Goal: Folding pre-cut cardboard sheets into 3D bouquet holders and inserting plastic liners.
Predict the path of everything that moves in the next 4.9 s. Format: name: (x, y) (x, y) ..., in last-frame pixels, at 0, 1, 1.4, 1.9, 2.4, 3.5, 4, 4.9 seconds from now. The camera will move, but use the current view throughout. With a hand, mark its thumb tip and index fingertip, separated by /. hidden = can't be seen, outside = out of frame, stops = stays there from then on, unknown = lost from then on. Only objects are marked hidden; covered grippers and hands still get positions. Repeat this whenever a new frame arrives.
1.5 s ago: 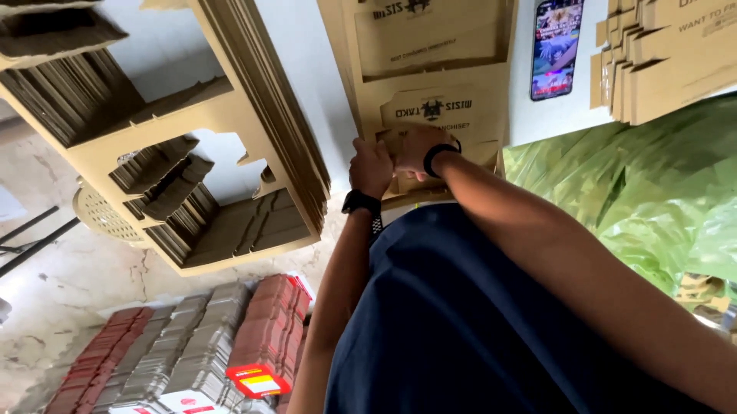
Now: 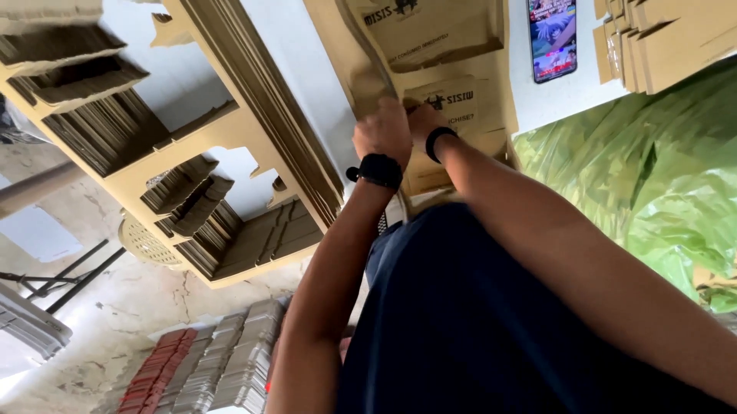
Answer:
bunch of printed cardboard cutouts: (449, 129) (442, 135) (442, 135) (442, 134) (446, 134) (442, 128) (438, 131) (437, 139)
left hand: (398, 125)/(387, 115) (383, 139)/(365, 129) (382, 142)/(358, 127) (492, 96)/(412, 73) (494, 98)/(410, 76) (489, 95)/(403, 73) (479, 98)/(398, 74) (501, 112)/(419, 78)
right hand: (410, 126)/(417, 141) (483, 98)/(505, 83) (506, 75)/(500, 72) (498, 90)/(500, 86) (499, 92)/(504, 97) (478, 95)/(522, 96) (474, 86)/(508, 99) (501, 119)/(505, 113)

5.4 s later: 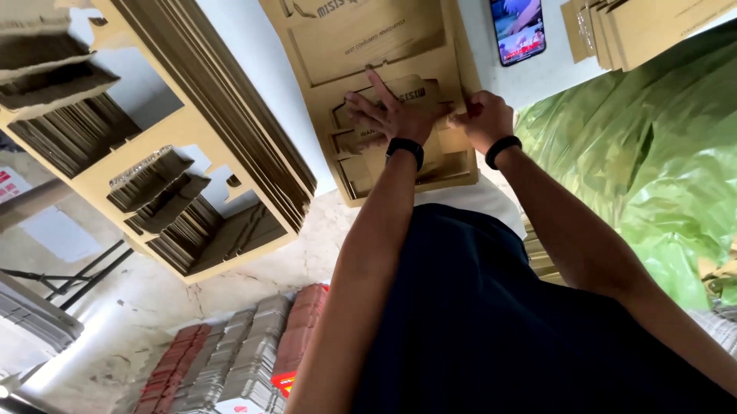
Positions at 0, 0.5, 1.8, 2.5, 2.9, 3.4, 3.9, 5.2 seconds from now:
left hand: (454, 102)/(365, 72) (451, 107)/(362, 73) (440, 91)/(361, 69) (437, 92)/(363, 67) (437, 90)/(365, 65) (445, 133)/(391, 70) (442, 133)/(391, 66) (418, 94)/(359, 72)
right hand: (452, 118)/(463, 108) (451, 122)/(464, 117) (448, 120)/(464, 114) (439, 122)/(462, 140) (448, 119)/(461, 130) (449, 116)/(452, 128) (457, 99)/(460, 115) (443, 82)/(440, 100)

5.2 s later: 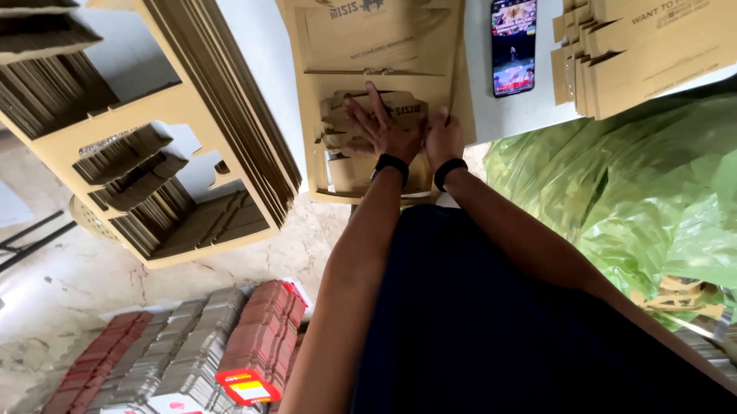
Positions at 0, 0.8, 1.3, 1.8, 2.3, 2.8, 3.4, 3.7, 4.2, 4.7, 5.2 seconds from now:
brown cardboard offcut frame: (378, 83) (385, 78) (380, 82) (385, 78) (454, 18) (426, 186) outside outside outside (133, 110) (161, 105)
left hand: (417, 113)/(366, 83) (416, 120)/(369, 85) (343, 107)/(329, 69) (327, 106)/(311, 68) (347, 88)/(354, 39) (306, 318)/(318, 292) outside outside outside (102, 162)/(72, 132) (123, 145)/(103, 115)
right hand: (443, 107)/(435, 122) (457, 99)/(449, 111) (440, 115)/(432, 133) (464, 97)/(453, 97) (583, 49)/(553, 63) (504, 154)/(555, 104) (144, 274)/(40, 243) (123, 271)/(38, 237) (56, 232)/outside (191, 127)/(177, 87) (200, 124)/(202, 83)

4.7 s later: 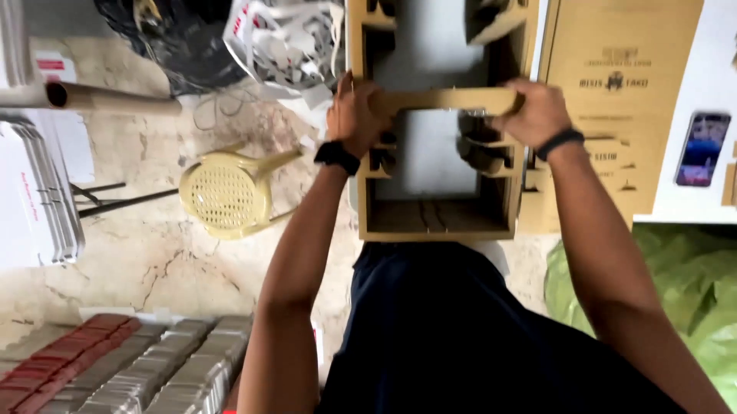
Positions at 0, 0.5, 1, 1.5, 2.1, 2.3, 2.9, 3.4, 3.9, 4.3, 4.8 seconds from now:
bunch of printed cardboard cutouts: (582, 184) (582, 184) (582, 184) (582, 184) (582, 184) (582, 184) (588, 183) (659, 197) outside outside outside
left hand: (388, 132)/(382, 101) (384, 128)/(381, 100) outside outside outside (527, 121)/(522, 101) (544, 216)/(521, 210) (665, 209)/(643, 194) outside outside (545, 210)/(521, 193)
right hand: (493, 126)/(501, 93) (489, 128)/(504, 99) (491, 124)/(510, 92) (493, 120)/(508, 96) (585, 228)/(603, 217) (608, 245)/(624, 241) (628, 219)/(642, 206) (672, 216)/(665, 201) outside outside outside

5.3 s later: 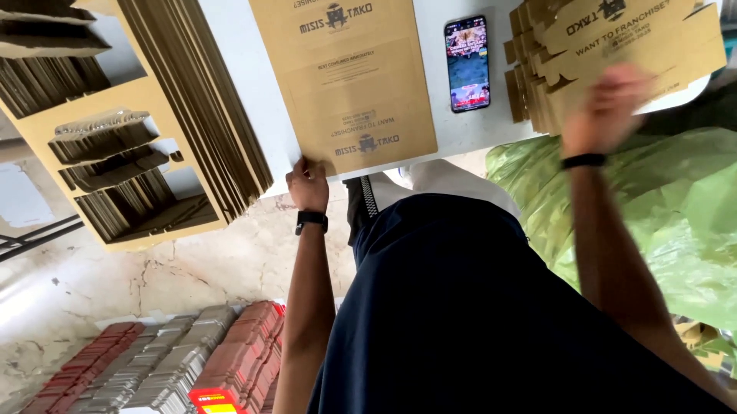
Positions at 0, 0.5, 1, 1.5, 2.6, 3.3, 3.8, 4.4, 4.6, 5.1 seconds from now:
printed pre-cut cardboard sheets: (340, 29) (345, 44) (354, 52) (353, 48) (342, 67) (333, 81) (337, 76) (344, 79) (335, 81) (331, 78)
left hand: (320, 166)/(302, 159) (331, 178)/(311, 169) (352, 199)/(331, 185) (355, 199)/(335, 189) (322, 167)/(323, 164) (337, 188)/(333, 183) (344, 186)/(335, 190) (342, 183)/(336, 188) (336, 185)/(334, 192) (339, 189)/(336, 196)
right hand: (619, 88)/(616, 82) (432, 143)/(435, 130) (443, 171)/(448, 127) (432, 154)/(452, 125) (457, 92)/(463, 87) (407, 127)/(419, 106) (439, 115)/(455, 97) (344, 189)/(364, 190) (330, 187)/(352, 196) (321, 186)/(343, 191)

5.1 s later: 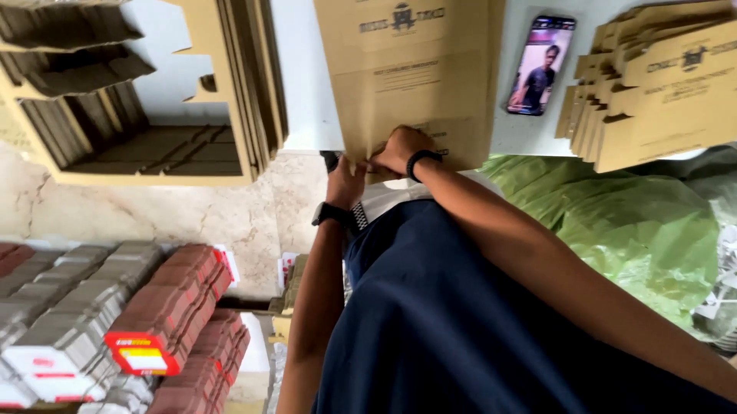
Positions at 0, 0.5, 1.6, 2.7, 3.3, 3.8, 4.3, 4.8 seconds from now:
printed pre-cut cardboard sheets: (403, 34) (408, 33) (401, 29) (399, 26) (402, 28) (404, 24) (400, 28) (404, 14)
left hand: (364, 160)/(354, 165) (376, 163)/(361, 168) (354, 134)/(351, 145) (357, 138)/(350, 152) (362, 136)/(352, 148) (361, 134)/(348, 137) (361, 130)/(348, 126) (370, 134)/(348, 120)
right hand: (368, 160)/(390, 172) (370, 158)/(389, 170) (355, 127)/(368, 149) (365, 143)/(379, 144) (370, 137)/(380, 143) (372, 141)/(377, 146) (374, 136)/(381, 146) (375, 131)/(381, 135)

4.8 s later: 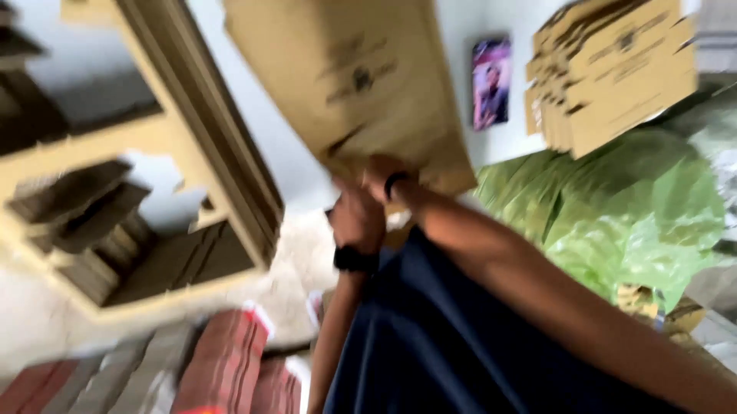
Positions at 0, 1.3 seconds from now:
printed pre-cut cardboard sheets: (362, 83) (378, 102)
left hand: (363, 194)/(340, 188) (382, 218)/(360, 206)
right hand: (366, 186)/(372, 187) (468, 150)/(478, 154)

